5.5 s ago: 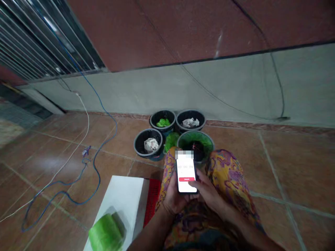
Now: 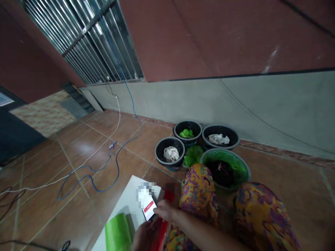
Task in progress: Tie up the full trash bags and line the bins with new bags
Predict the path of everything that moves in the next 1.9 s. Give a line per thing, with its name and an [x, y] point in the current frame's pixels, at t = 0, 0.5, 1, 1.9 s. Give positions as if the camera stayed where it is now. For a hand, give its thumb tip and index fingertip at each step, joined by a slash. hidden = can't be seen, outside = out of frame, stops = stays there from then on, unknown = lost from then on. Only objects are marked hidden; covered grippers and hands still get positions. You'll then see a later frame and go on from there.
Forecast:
right hand: [156, 212]/[158, 214] [154, 212]/[157, 216] [158, 208]/[158, 206] [175, 213]/[174, 210]

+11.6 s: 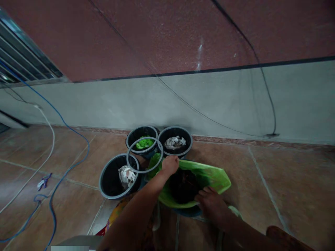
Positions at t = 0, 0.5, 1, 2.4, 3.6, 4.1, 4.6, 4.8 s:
full green trash bag: [191, 184] [189, 185] [184, 185] [190, 190] [189, 192] [189, 188] [188, 187] [187, 186]
left hand: [177, 160]/[178, 162] [183, 165]/[185, 168] [183, 160]/[183, 165] [196, 173]/[192, 182] [188, 174]/[197, 168] [184, 171]/[185, 173] [182, 167]/[180, 176] [189, 166]/[186, 174]
right hand: [198, 202]/[197, 205] [196, 190]/[190, 190] [197, 175]/[192, 176] [193, 169]/[190, 164] [192, 173]/[188, 172] [196, 172]/[194, 178] unknown

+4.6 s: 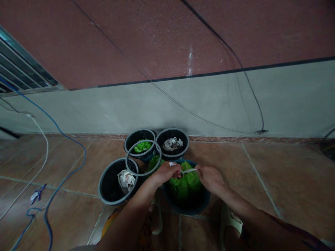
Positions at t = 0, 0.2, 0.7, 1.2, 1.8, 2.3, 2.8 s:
left hand: [181, 166]/[179, 175] [186, 165]/[185, 172] [189, 175]/[190, 178] [187, 174]/[186, 175] [185, 175]/[189, 174] [185, 171]/[186, 172] [179, 175]/[183, 178]

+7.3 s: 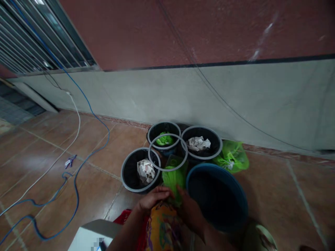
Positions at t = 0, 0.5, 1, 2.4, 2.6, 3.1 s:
empty green trash bag: [174, 180] [229, 189] [230, 198] [212, 209] [216, 210] [227, 206]
left hand: [170, 193]/[174, 199] [190, 174]/[180, 156] [214, 175]/[209, 171] [190, 174]/[187, 160] [215, 195]/[216, 180] [216, 200]/[215, 186]
right hand: [176, 206]/[175, 187] [258, 182]/[244, 179] [260, 179]/[252, 176] [239, 240]/[226, 235] [248, 221]/[235, 217] [257, 204]/[246, 198]

